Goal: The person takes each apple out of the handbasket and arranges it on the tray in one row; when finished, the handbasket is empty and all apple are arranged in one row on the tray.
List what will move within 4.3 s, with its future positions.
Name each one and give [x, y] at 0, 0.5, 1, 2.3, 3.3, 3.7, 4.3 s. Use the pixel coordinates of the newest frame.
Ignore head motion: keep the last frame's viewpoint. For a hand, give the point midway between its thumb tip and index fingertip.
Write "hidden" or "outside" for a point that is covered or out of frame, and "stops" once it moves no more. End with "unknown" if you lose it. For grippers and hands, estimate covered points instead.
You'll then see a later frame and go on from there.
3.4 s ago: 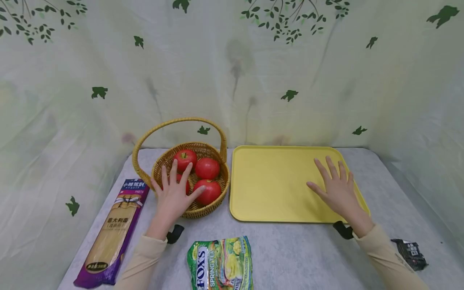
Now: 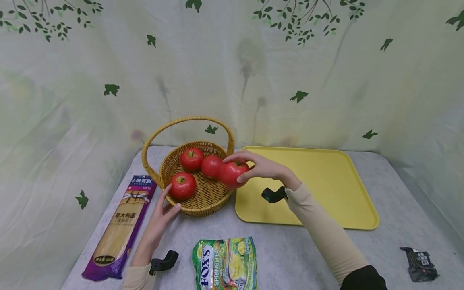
red apple: [233, 174] [259, 171] [257, 174] stops
red apple: [183, 186] [183, 186] [183, 186] [183, 186] [183, 186] [182, 187] [187, 178]
right hand: [224, 171] [249, 168] [246, 172] [216, 170] [177, 180] [172, 184] [178, 174]

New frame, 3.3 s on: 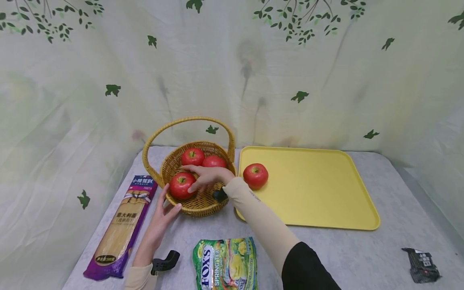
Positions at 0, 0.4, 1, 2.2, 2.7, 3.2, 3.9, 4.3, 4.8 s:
red apple: [183, 186] [182, 187] [188, 178] [292, 167] [291, 176] [286, 180] stops
right hand: [177, 180] [173, 184] [179, 174] [284, 162] [283, 171] [278, 174] [273, 163] [238, 170] [209, 162]

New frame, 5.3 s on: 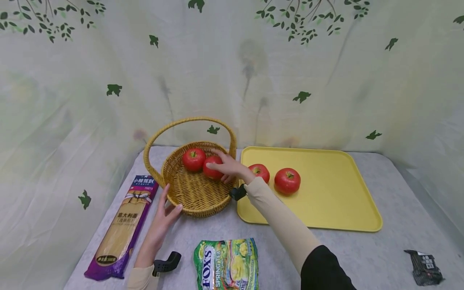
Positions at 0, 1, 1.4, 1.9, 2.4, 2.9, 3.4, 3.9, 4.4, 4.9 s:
red apple: [215, 168] [211, 169] [227, 170] [265, 168] [311, 170] [322, 179] [318, 184] stops
right hand: [203, 157] [199, 167] [217, 170] [254, 168] [300, 169] [311, 178] [307, 182] [312, 172] [288, 169] [227, 183]

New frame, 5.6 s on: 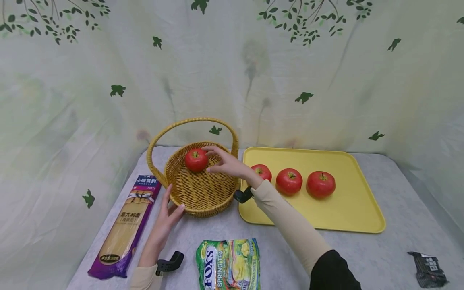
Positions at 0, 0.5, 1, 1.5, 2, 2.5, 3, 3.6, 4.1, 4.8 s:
red apple: [196, 160] [196, 160] [195, 160] [195, 160] [195, 163] [195, 164] [206, 163] [270, 169] [334, 172] [365, 187]
right hand: [198, 159] [192, 153] [187, 157] [188, 157] [188, 159] [186, 160] [196, 159] [261, 164] [327, 166] [358, 182]

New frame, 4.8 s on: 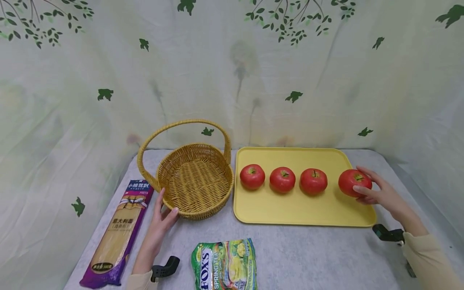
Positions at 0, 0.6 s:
right hand: [348, 178] [338, 179]

